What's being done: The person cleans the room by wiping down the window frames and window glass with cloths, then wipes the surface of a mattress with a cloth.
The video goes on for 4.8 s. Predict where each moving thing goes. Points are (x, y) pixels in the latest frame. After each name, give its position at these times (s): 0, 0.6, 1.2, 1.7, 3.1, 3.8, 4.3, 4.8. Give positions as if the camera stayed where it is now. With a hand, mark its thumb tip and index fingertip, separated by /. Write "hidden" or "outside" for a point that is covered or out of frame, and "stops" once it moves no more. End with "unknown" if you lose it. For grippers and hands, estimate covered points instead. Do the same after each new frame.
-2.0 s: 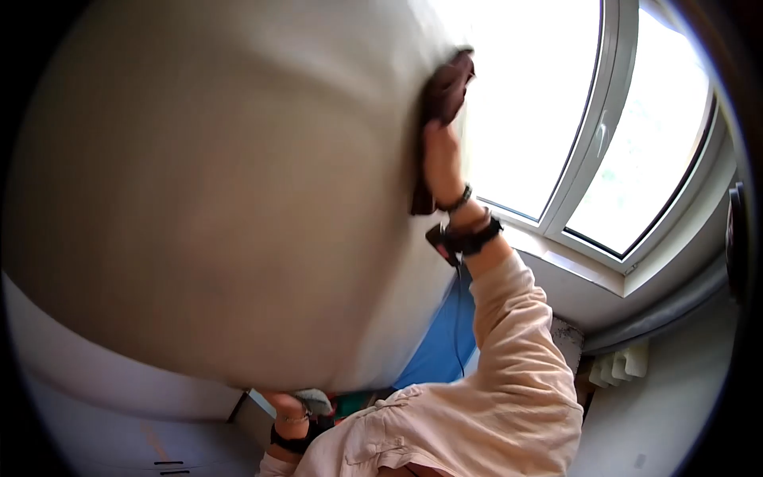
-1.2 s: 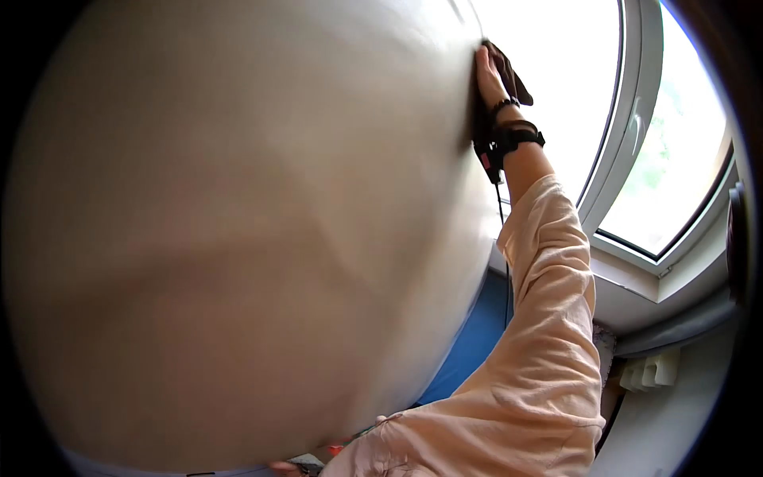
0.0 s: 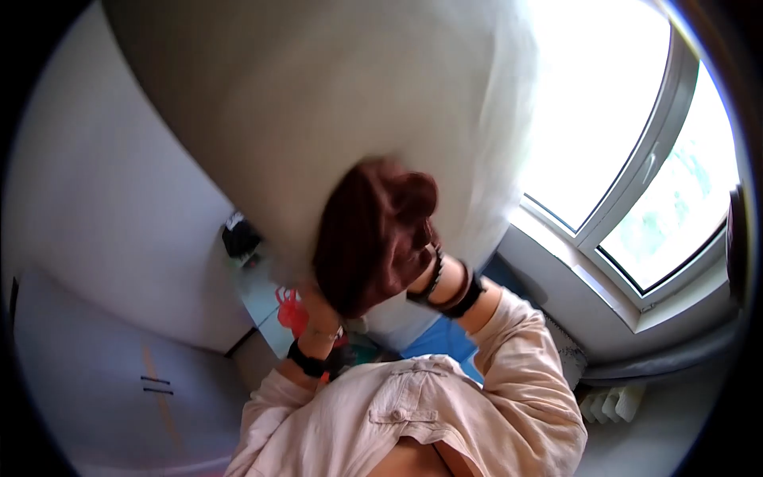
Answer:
dark brown cloth: (372, 233) (330, 312) (417, 308) (435, 340) (484, 351) (468, 339) (472, 332) (472, 281)
pale green cloth: hidden hidden (303, 225) (312, 279) (395, 196) (422, 336) (432, 351) (438, 348)
right hand: (348, 225)/(342, 196) (329, 315)/(309, 302) (395, 324)/(390, 307) (418, 336)/(430, 323) (495, 341)/(488, 338) (493, 333)/(478, 328) (505, 323)/(496, 325) (473, 292)/(493, 267)

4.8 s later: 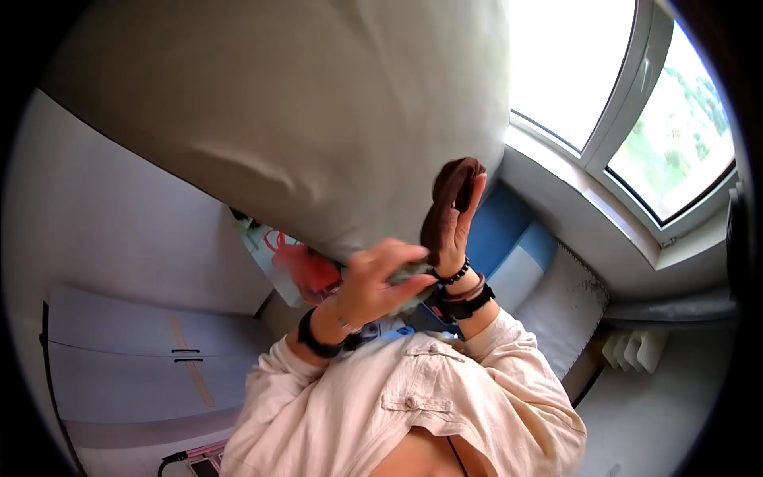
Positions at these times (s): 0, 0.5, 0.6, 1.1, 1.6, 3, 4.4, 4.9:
dark brown cloth: (451, 194) (407, 108) (439, 143) (457, 106) (453, 93) (504, 75) (505, 119) (514, 25)
pale green cloth: (405, 286) (266, 251) (277, 240) (297, 254) (290, 249) (303, 249) (310, 254) hidden
left hand: (412, 267)/(402, 255) (220, 213)/(222, 192) (235, 215)/(234, 188) (227, 207)/(227, 191) (227, 198)/(222, 183) (213, 214)/(225, 196) (208, 214)/(213, 202) (205, 225)/(212, 206)
right hand: (452, 208)/(477, 174) (368, 131)/(396, 99) (412, 137)/(433, 122) (432, 110)/(453, 97) (414, 104)/(436, 79) (488, 78)/(494, 69) (500, 113)/(501, 114) (496, 38)/(503, 24)

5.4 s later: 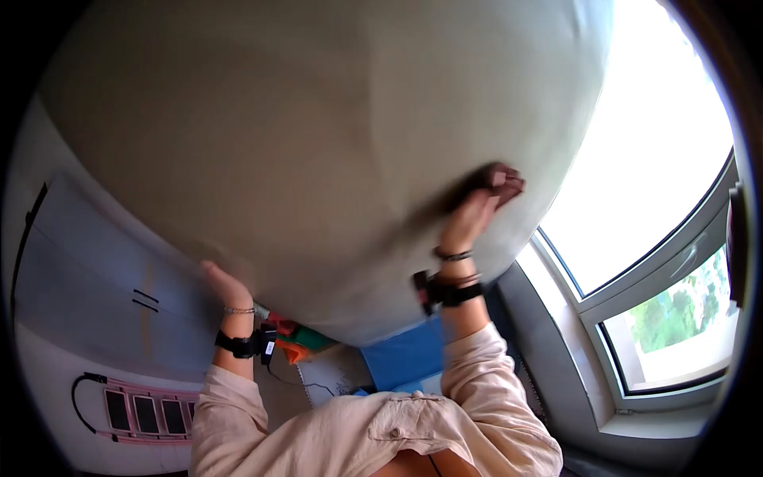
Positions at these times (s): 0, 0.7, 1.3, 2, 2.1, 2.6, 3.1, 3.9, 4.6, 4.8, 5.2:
dark brown cloth: (496, 184) (269, 261) (305, 296) (217, 256) (249, 241) (252, 270) (226, 292) (350, 255) (432, 270) (496, 235) (498, 247)
pale green cloth: hidden (224, 290) (158, 385) (199, 409) (201, 405) (259, 416) (296, 424) (230, 329) hidden hidden hidden
left hand: (199, 262)/(210, 245) (197, 275)/(210, 258) (184, 430)/(144, 404) outside/(170, 472) outside/(167, 473) (260, 409)/(252, 390) (285, 422)/(276, 410) (217, 336)/(220, 325) (217, 272)/(217, 251) (215, 275)/(210, 251) (206, 273)/(202, 259)
right hand: (474, 195)/(486, 178) (268, 279)/(249, 270) (306, 291)/(288, 283) (211, 261)/(201, 234) (242, 256)/(218, 244) (257, 291)/(236, 286) (235, 308)/(216, 297) (346, 278)/(336, 260) (413, 282)/(431, 268) (496, 237)/(508, 223) (485, 249)/(496, 240)

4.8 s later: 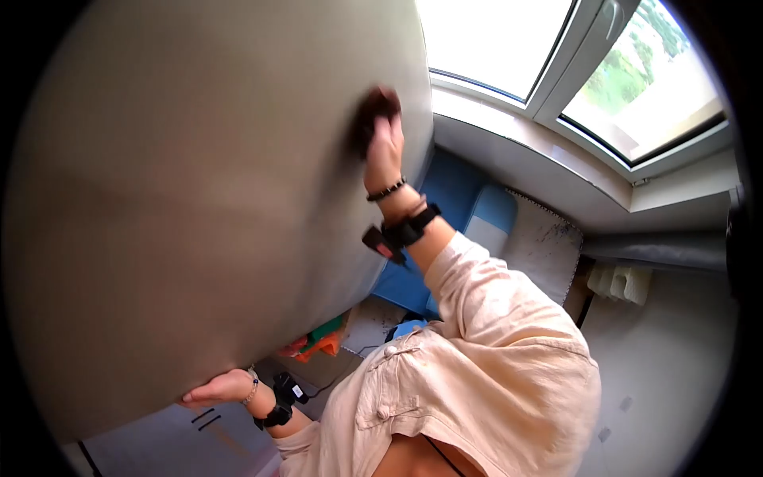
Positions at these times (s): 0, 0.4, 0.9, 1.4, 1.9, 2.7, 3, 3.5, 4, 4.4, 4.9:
dark brown cloth: (377, 114) (396, 120) (413, 29) (356, 260) (503, 208) (532, 253) (524, 251) (496, 167) (333, 188) (369, 232) (345, 282)
pale green cloth: hidden hidden hidden hidden hidden (415, 375) (415, 404) (415, 366) (414, 335) (427, 297) (424, 290)
left hand: (183, 397)/(168, 378) (182, 396)/(174, 384) (185, 373)/(177, 366) (175, 371)/(165, 366) (177, 395)/(159, 395) (400, 391)/(388, 380) (410, 418)/(396, 412) (491, 396)/(481, 396) (418, 347)/(415, 346) (441, 298)/(435, 293) (432, 294)/(428, 290)
right hand: (378, 116)/(380, 92) (385, 132)/(389, 115) (399, 44)/(410, 26) (344, 261)/(344, 261) (507, 211)/(500, 213) (539, 246)/(533, 246) (531, 238)/(524, 235) (500, 164)/(495, 148) (339, 204)/(327, 188) (372, 233)/(363, 228) (359, 279)/(353, 283)

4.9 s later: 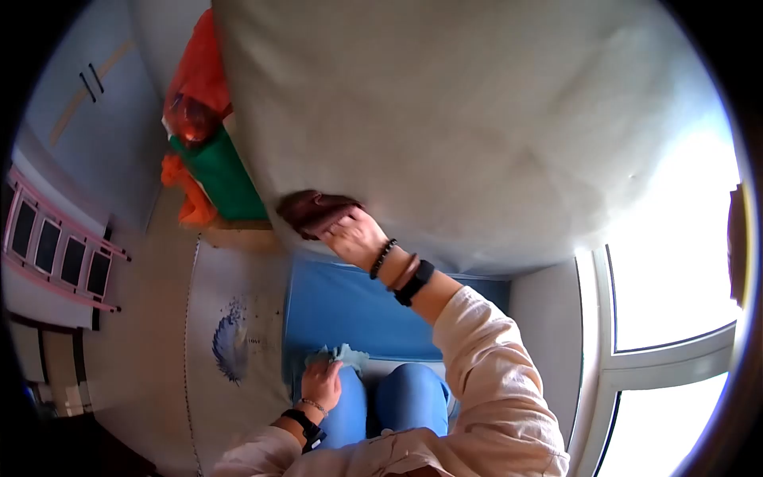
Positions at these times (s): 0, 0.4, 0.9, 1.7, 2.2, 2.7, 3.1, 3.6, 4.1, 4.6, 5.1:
dark brown cloth: (316, 211) (559, 240) hidden (588, 197) (617, 245) (585, 256) (594, 258) (584, 252) (581, 241) (439, 255) (359, 253)
pale green cloth: (337, 358) (348, 353) (355, 354) (366, 360) (361, 360) (357, 360) (364, 359) (362, 357) (359, 358) (355, 357) (349, 358)
right hand: (330, 234)/(317, 228) (564, 256)/(570, 236) unknown

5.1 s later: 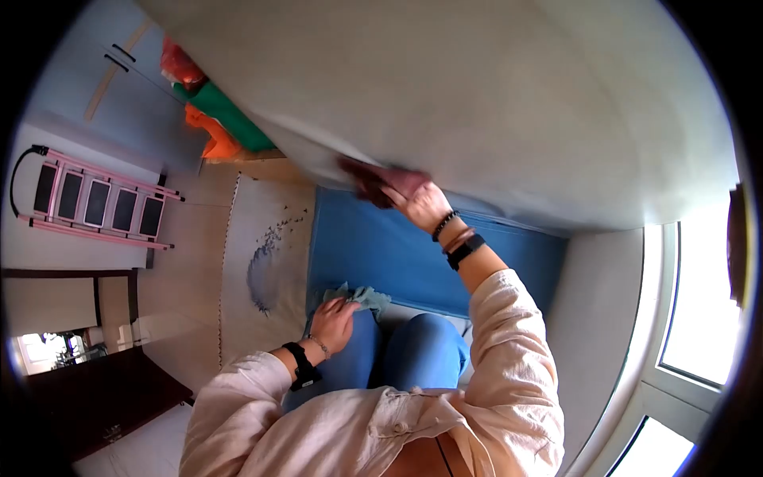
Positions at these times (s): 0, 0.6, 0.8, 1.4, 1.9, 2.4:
dark brown cloth: (381, 181) (364, 181) (351, 145) (363, 202) (438, 195) (578, 187)
pale green cloth: (358, 298) (347, 296) (343, 296) (341, 298) (344, 295) (373, 298)
right hand: (406, 200)/(397, 192) (375, 188)/(368, 178) (344, 158)/(346, 145) (378, 209)/(372, 198) (447, 209)/(444, 194) (523, 178)/(547, 171)

